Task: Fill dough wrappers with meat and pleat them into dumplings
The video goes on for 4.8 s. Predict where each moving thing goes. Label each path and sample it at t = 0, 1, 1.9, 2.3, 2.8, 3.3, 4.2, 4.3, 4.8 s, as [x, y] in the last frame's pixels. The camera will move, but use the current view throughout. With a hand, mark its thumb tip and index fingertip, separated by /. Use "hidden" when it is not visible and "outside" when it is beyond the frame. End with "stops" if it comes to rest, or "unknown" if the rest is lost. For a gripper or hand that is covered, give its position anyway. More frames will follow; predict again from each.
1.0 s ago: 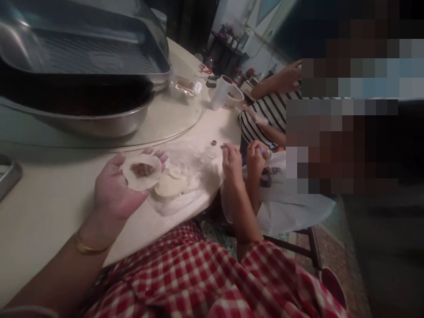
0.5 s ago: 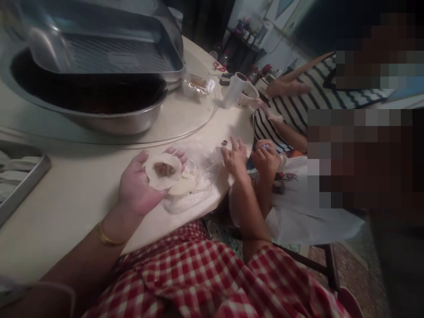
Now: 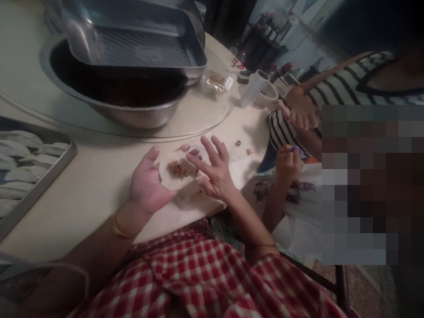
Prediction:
round dough wrapper with meat filling: [177, 170] [169, 165] hidden hidden [160, 169] [163, 163] [163, 166] stops
left hand: [160, 146]/[187, 144] [140, 141]/[174, 138] [145, 145]/[178, 137] [130, 141]/[167, 133] [121, 139]/[161, 132] [123, 138]/[165, 134] [125, 138]/[165, 134] [125, 138]/[164, 135] [130, 139]/[167, 136]
right hand: [191, 178]/[186, 156] [233, 154]/[231, 150] [147, 174]/[161, 154] [137, 200]/[141, 163] [149, 208]/[144, 174] [159, 210]/[157, 181] [167, 211]/[162, 185] [170, 207]/[166, 185] [181, 188]/[173, 181]

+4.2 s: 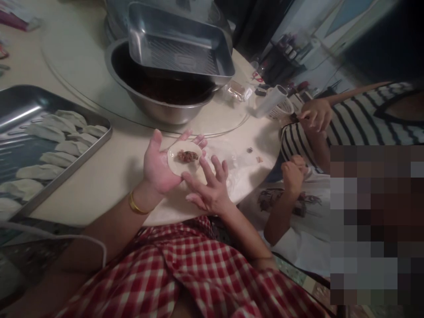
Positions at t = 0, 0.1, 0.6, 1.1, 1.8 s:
left hand: [160, 128]/[190, 130] [161, 128]/[190, 131] [164, 130]/[191, 133] [164, 128]/[192, 129] [171, 133]/[197, 137]
right hand: [182, 198]/[183, 175] [186, 196]/[187, 175] [196, 181]/[192, 172] [199, 177]/[188, 173] [192, 182]/[186, 176]

